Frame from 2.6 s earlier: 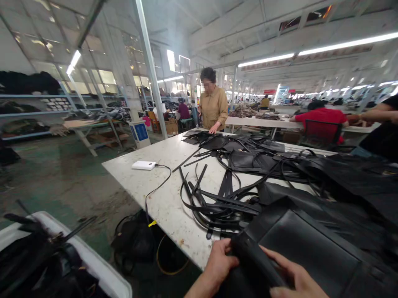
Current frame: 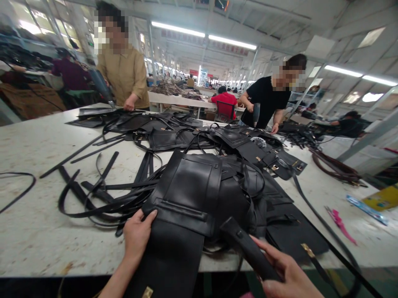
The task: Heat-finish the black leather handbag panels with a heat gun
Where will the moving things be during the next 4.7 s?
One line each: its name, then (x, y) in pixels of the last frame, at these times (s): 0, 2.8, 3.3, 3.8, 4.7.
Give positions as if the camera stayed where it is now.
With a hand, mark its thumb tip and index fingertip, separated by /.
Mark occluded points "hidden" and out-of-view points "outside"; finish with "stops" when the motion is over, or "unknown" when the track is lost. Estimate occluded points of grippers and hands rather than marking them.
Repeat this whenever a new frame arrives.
black heat gun nozzle with ribbed hose: (250, 251) hidden (229, 199) (236, 189) (218, 172)
black leather handbag with gold hardware: hidden hidden (183, 197) (183, 197) (192, 202)

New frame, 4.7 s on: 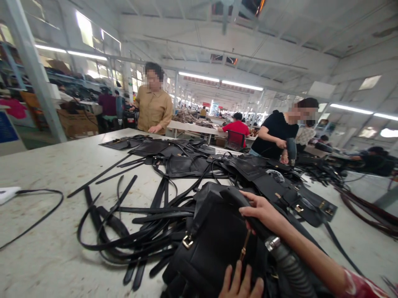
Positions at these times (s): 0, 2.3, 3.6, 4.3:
black heat gun nozzle with ribbed hose: (248, 212) (296, 257) (270, 235) (296, 246)
black leather handbag with gold hardware: (215, 244) (235, 224) (227, 231) (229, 239)
left hand: outside/(263, 283) (240, 248)/(240, 226) (248, 293)/(244, 252) (207, 238)/(189, 224)
right hand: (241, 209)/(237, 191) (315, 297)/(288, 248) (268, 233)/(255, 213) (295, 249)/(280, 222)

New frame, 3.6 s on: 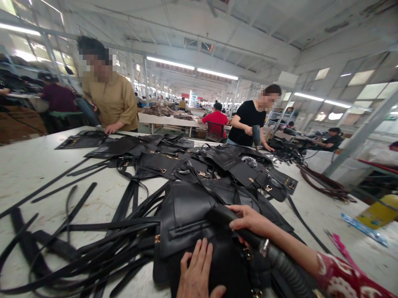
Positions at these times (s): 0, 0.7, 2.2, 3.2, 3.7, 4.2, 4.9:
black heat gun nozzle with ribbed hose: (236, 226) (258, 233) (227, 282) (225, 235) (222, 210) (227, 237) (181, 217)
black leather handbag with gold hardware: (196, 232) (199, 239) (163, 262) (168, 264) (175, 258) (163, 256) (177, 254)
left hand: (219, 286)/(214, 247) (174, 244)/(156, 232) (134, 266)/(141, 242) (135, 274)/(146, 248) (135, 282)/(145, 249) (150, 222)/(154, 214) (167, 227)/(160, 205)
right hand: (234, 226)/(224, 206) (255, 238)/(246, 211) outside/(220, 264) (226, 250)/(219, 219) (219, 208)/(216, 194) (223, 237)/(216, 219) (177, 217)/(174, 201)

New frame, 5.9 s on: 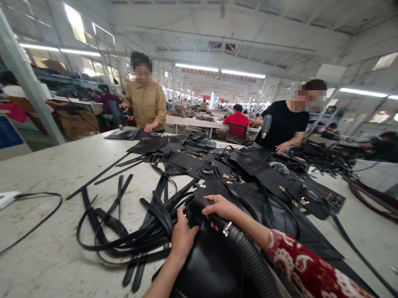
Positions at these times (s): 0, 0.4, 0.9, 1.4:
black heat gun nozzle with ribbed hose: (211, 214) (221, 233) (214, 226) outside
black leather handbag with gold hardware: (210, 263) (204, 278) (202, 297) (215, 288)
left hand: (195, 226)/(187, 208) (193, 230)/(186, 216) outside outside
right hand: (208, 213)/(202, 200) (219, 234)/(215, 213) (209, 230)/(212, 205) outside

